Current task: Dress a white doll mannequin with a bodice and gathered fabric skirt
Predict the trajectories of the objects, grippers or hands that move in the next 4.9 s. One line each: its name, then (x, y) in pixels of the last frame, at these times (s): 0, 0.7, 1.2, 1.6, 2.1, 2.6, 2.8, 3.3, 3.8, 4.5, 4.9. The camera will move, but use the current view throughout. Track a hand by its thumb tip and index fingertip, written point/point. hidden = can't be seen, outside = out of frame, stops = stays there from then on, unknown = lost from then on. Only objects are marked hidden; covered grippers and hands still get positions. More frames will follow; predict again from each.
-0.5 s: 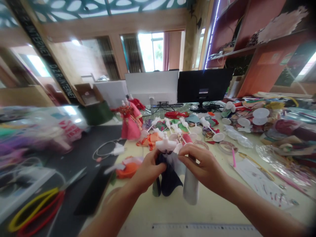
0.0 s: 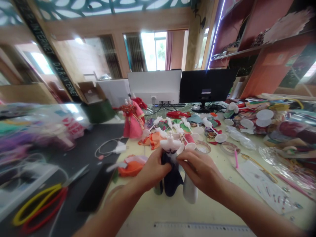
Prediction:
white doll mannequin with bodice and navy skirt: (171, 161) (171, 161) (173, 162) (173, 162) (177, 162) (178, 162) (179, 162) (179, 162) (181, 163) (182, 163) (184, 164)
pale sheer skirt fabric panel: (190, 182) (189, 184) (194, 181) (194, 180) (195, 188) (202, 188) (205, 184) (199, 178) (205, 190) (213, 191) (213, 196)
left hand: (168, 166)/(175, 150) (172, 164)/(175, 149) (174, 163)/(176, 149) (175, 164)/(176, 151) (178, 165)/(181, 154) (180, 164)/(181, 154) (180, 164)/(182, 151) (180, 164)/(182, 151) (182, 164)/(184, 150) (183, 164)/(185, 149) (185, 165)/(187, 152)
right hand: (183, 162)/(177, 162) (186, 167)/(177, 165) (188, 162)/(185, 161) (188, 162)/(192, 164) (189, 161)/(190, 165) (189, 164)/(190, 167) (195, 162)/(197, 166) (201, 163)/(200, 166) (201, 164)/(198, 168) stops

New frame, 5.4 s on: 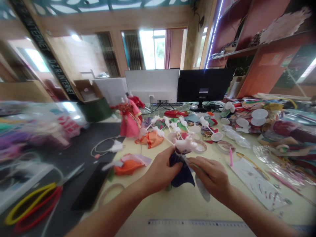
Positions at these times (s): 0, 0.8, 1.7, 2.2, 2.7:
white doll mannequin with bodice and navy skirt: (179, 163) (179, 177) (179, 179) (178, 180) (178, 175)
pale sheer skirt fabric panel: (200, 184) (200, 194) (196, 195) (193, 196) (192, 190)
left hand: (181, 163)/(185, 153) (186, 178)/(190, 169) (187, 181)/(191, 163) (186, 179)/(190, 173) (186, 175)/(187, 153)
right hand: (192, 165)/(185, 163) (196, 173)/(189, 170) (193, 176)/(188, 173) (194, 181)/(186, 176) (195, 180)/(186, 171)

